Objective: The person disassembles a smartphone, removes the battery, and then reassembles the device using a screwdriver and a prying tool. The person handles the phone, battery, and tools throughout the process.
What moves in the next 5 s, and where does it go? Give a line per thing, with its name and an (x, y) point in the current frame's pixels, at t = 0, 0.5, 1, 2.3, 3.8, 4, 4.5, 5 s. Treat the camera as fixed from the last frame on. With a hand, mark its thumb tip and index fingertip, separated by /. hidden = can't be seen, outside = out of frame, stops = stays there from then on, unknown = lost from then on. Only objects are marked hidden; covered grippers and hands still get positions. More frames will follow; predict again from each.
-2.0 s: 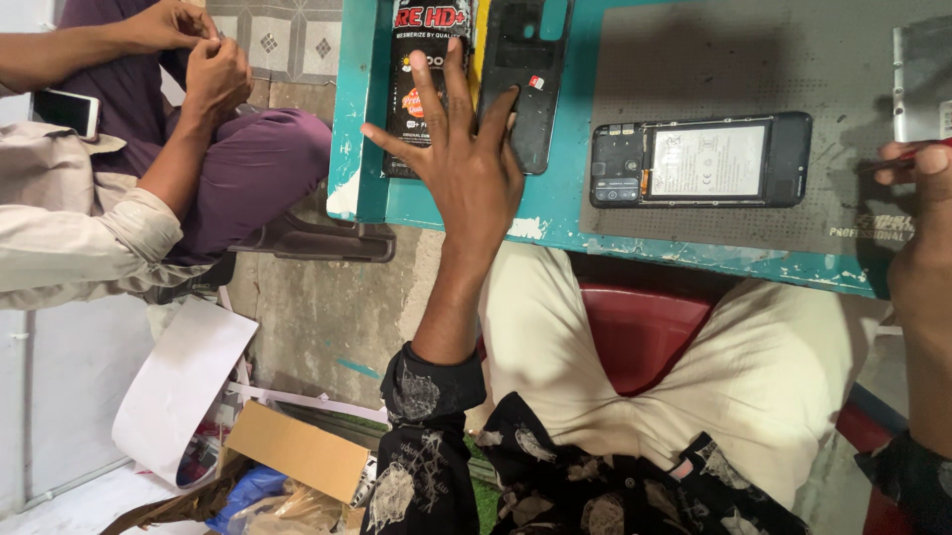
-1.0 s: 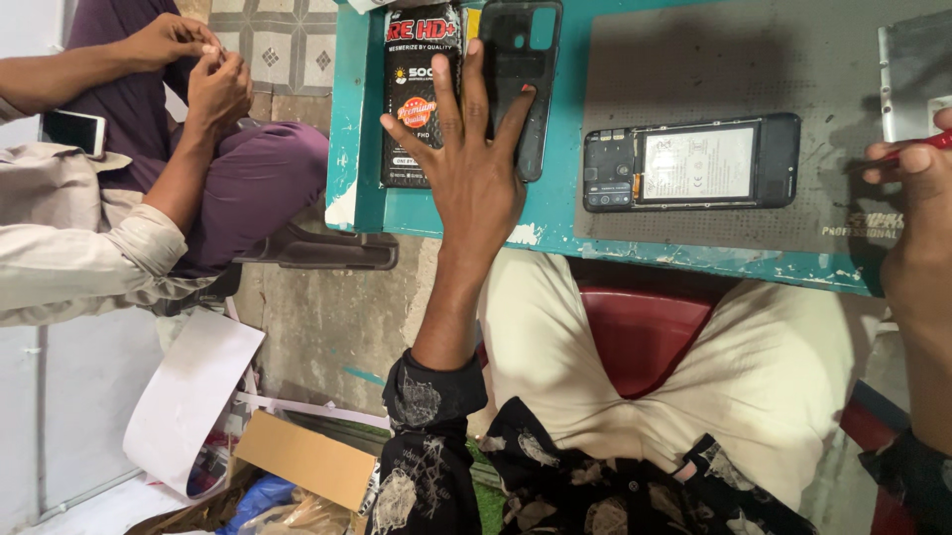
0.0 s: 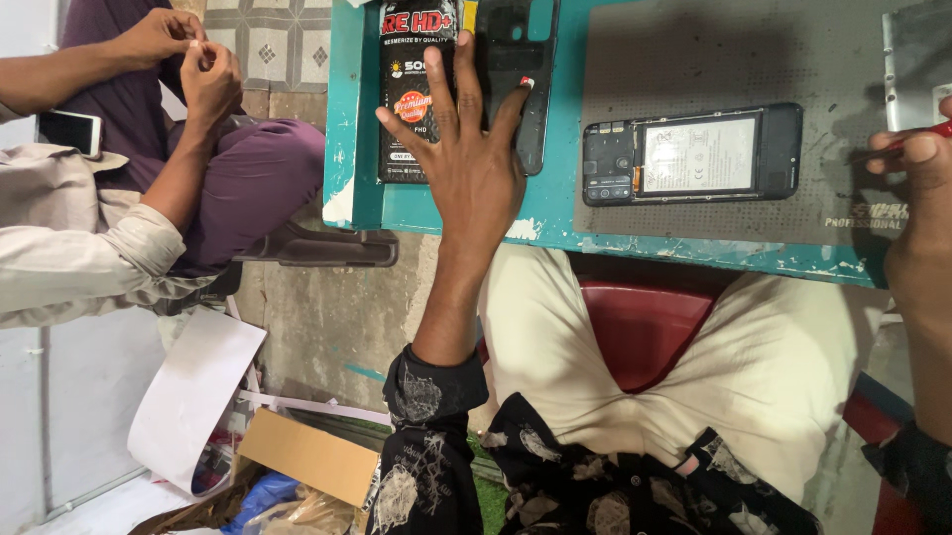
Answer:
red precision screwdriver: (919, 138) (921, 140) (929, 135) (694, 381) (734, 316) (738, 317) (729, 318) (713, 326)
left hand: (495, 119)/(524, 90) (524, 114)/(518, 122) (515, 110)/(507, 127) (653, 326)/(658, 311) (635, 322)/(625, 320) (633, 323)/(626, 321) (640, 331)/(635, 330) (644, 334)/(642, 331)
right hand: (928, 151)/(911, 139) (926, 150)/(912, 136) (925, 154)/(919, 139) (739, 398)/(669, 355) (691, 331)/(802, 303) (688, 336)/(805, 307) (690, 341)/(761, 298) (684, 340)/(755, 321)

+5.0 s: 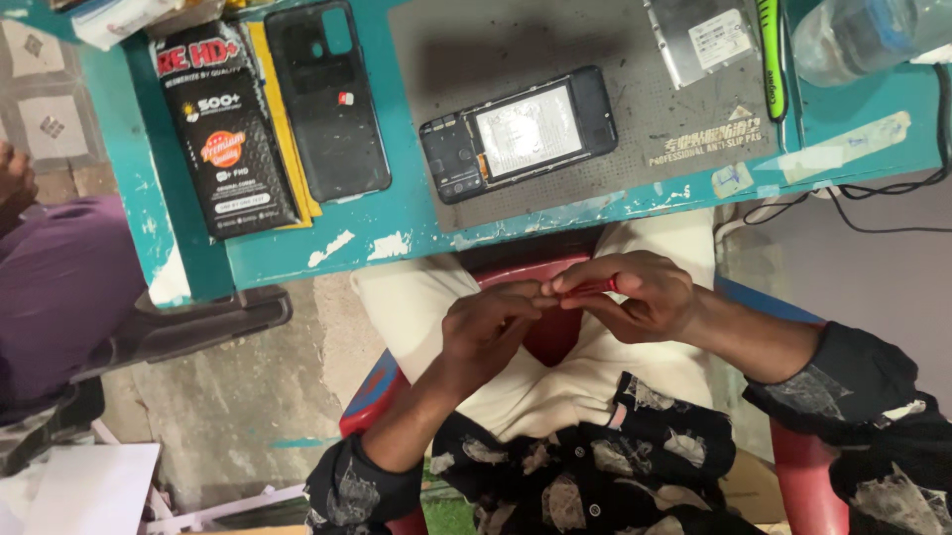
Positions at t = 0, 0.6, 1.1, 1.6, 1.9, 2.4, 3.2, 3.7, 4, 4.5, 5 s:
red precision screwdriver: (589, 288) (689, 26) (684, 20) (735, 77) (756, 107) (762, 93) (747, 115) (748, 140) (741, 129) (742, 119) (727, 107)
opened smartphone with exposed battery: (518, 134) (518, 137) (521, 150) (524, 156) (517, 149) (505, 138) (508, 120) (507, 131) (495, 125) (499, 126) (507, 133)
left hand: (538, 310)/(534, 309) (571, 117)/(592, 106) (556, 109)/(581, 81) (569, 102)/(595, 63) (555, 87)/(583, 29) (543, 86)/(569, 29) (525, 84)/(562, 37) (527, 103)/(551, 56) (533, 86)/(552, 44) (542, 81)/(555, 34) (554, 67)/(560, 40)
right hand: (573, 305)/(617, 277) (645, 64)/outside (664, 51)/outside (706, 93)/(741, 47) (739, 101)/(747, 97) (744, 87)/(763, 80) (710, 97)/(722, 111) (709, 117)/(723, 134) (706, 124)/(704, 143) (714, 121)/(735, 109) (698, 109)/(713, 99)

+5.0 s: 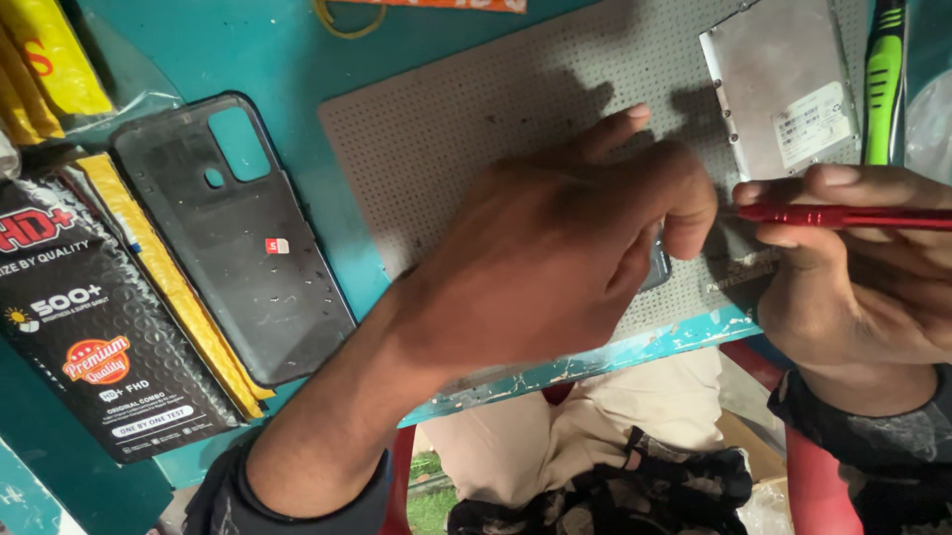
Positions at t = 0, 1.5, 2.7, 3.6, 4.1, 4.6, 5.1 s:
red precision screwdriver: (848, 217) (695, 325) (809, 177) (794, 174) (795, 179) (794, 181) (755, 162)
opened smartphone with exposed battery: (550, 282) (563, 277) (593, 280) (585, 268) (582, 273) (580, 276) (556, 262)
left hand: (637, 218)/(675, 227) (632, 193)/(614, 148) (664, 262)/(632, 247) (662, 250)/(626, 224) (644, 253)/(616, 226) (649, 254)/(614, 240) (640, 219)/(630, 196)
right hand: (800, 204)/(826, 196) (653, 344)/(720, 290) (748, 259)/(754, 215) (716, 238)/(742, 213) (715, 249)/(743, 218) (708, 247)/(737, 216) (682, 208)/(701, 205)

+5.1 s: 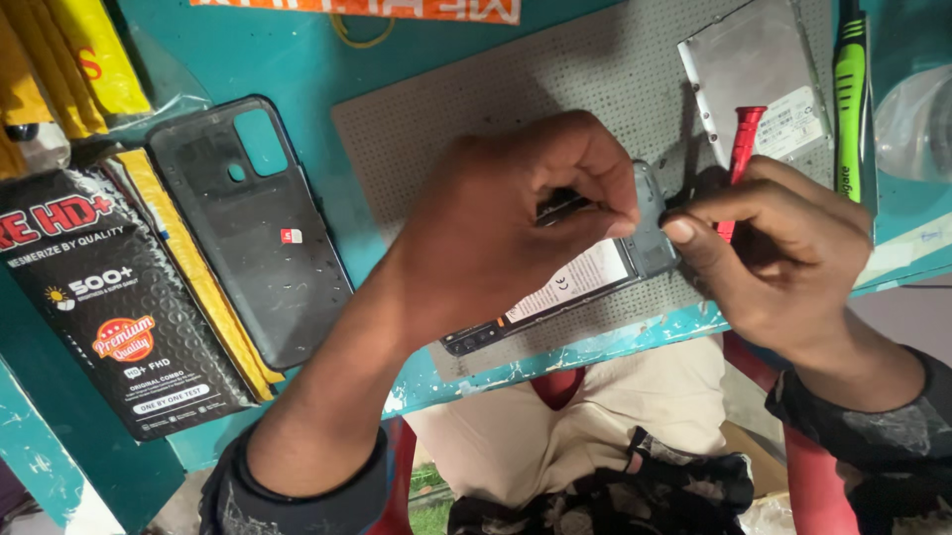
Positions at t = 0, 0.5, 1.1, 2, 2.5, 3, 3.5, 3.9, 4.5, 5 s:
red precision screwdriver: (736, 178) (762, 162) (789, 144) (829, 210) (853, 212) (867, 242) (848, 248) (861, 272) (852, 246) (819, 241)
opened smartphone with exposed battery: (553, 267) (556, 260) (556, 256) (571, 272) (574, 273) (572, 274) (576, 279) (576, 281) (574, 251) (569, 221)
left hand: (626, 225)/(616, 204) (629, 204)/(634, 188) (623, 172)/(602, 139) (675, 220)/(664, 198) (698, 228)/(672, 211) (706, 243)/(679, 233) (701, 251)/(685, 240) (691, 251)/(679, 240) (683, 240)/(681, 234) (589, 235)/(637, 237)
right hand: (671, 221)/(688, 218) (695, 196)/(709, 195) (739, 182)/(739, 145) (801, 209)/(837, 177) (798, 206)/(813, 183) (826, 229)/(870, 191) (803, 257)/(828, 205) (778, 242)/(798, 227) (782, 208)/outside (759, 212)/outside

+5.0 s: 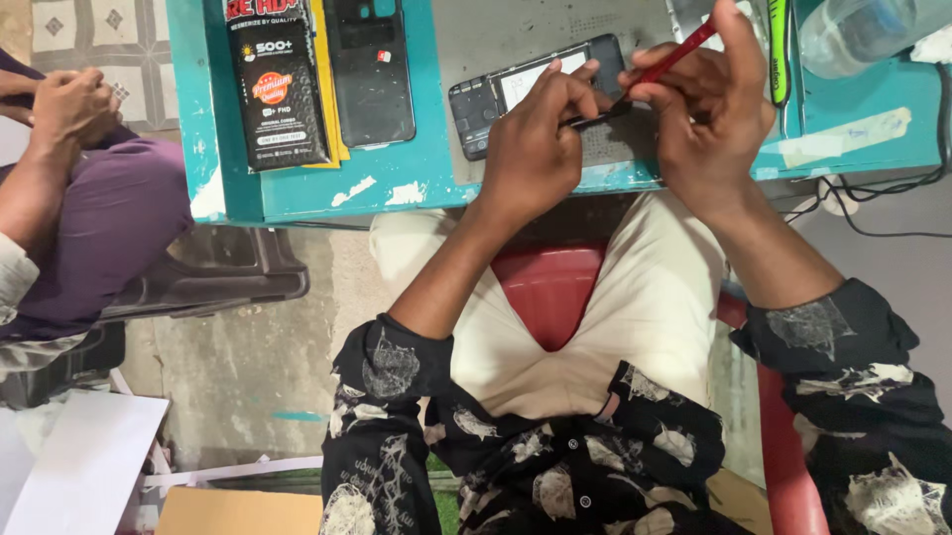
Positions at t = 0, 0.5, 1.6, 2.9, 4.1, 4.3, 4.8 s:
red precision screwdriver: (669, 61) (648, 75) (642, 73) (636, 71) (637, 66) (633, 71) (622, 55)
left hand: (553, 123)/(579, 108) (561, 124)/(580, 100) (551, 119)/(571, 101) (543, 310)/(544, 309) (544, 310)/(546, 307) (541, 315)/(543, 311) (539, 303)/(546, 302)
right hand: (652, 78)/(723, 12) (645, 90)/(697, 31) (625, 87)/(683, 34) (624, 101)/(664, 21) (632, 96)/(660, 21) (640, 88)/(649, 27) (621, 83)/(641, 2)

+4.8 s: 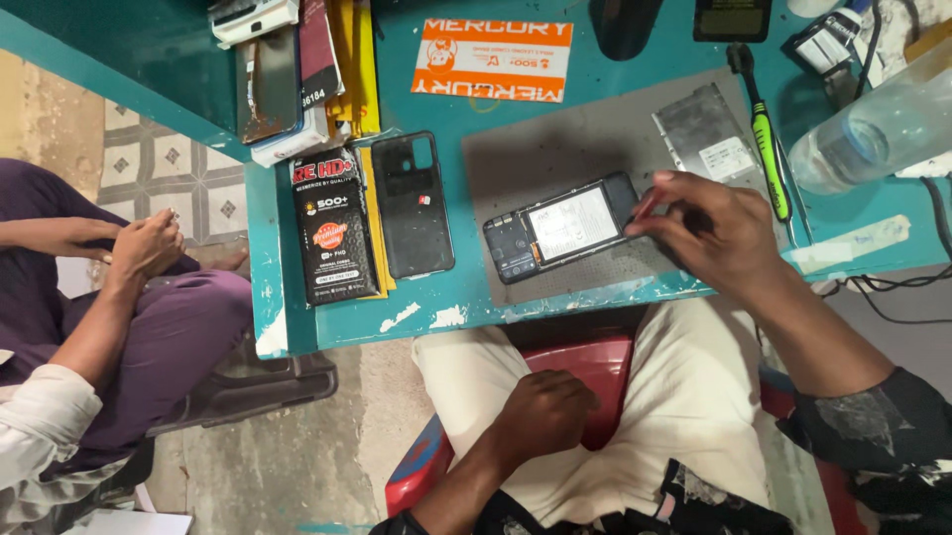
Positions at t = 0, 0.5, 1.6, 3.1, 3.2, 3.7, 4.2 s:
red precision screwdriver: (644, 207) (643, 219) (668, 224) (652, 247) (655, 245) (732, 229) (722, 176)
opened smartphone with exposed battery: (562, 227) (562, 227) (562, 227) (580, 240) (580, 239) (574, 239) (571, 246)
left hand: (580, 411)/(587, 409) (577, 415)/(586, 411) (567, 389)/(571, 393) (549, 288)/(514, 235) (550, 286)/(514, 233) (542, 285)/(508, 241) (541, 291)/(503, 242)
right hand: (644, 225)/(657, 173) (648, 226)/(653, 190) (652, 239)/(692, 209) (663, 248)/(674, 222) (662, 250)/(675, 223) (702, 225)/(799, 218) (696, 211)/(754, 177)

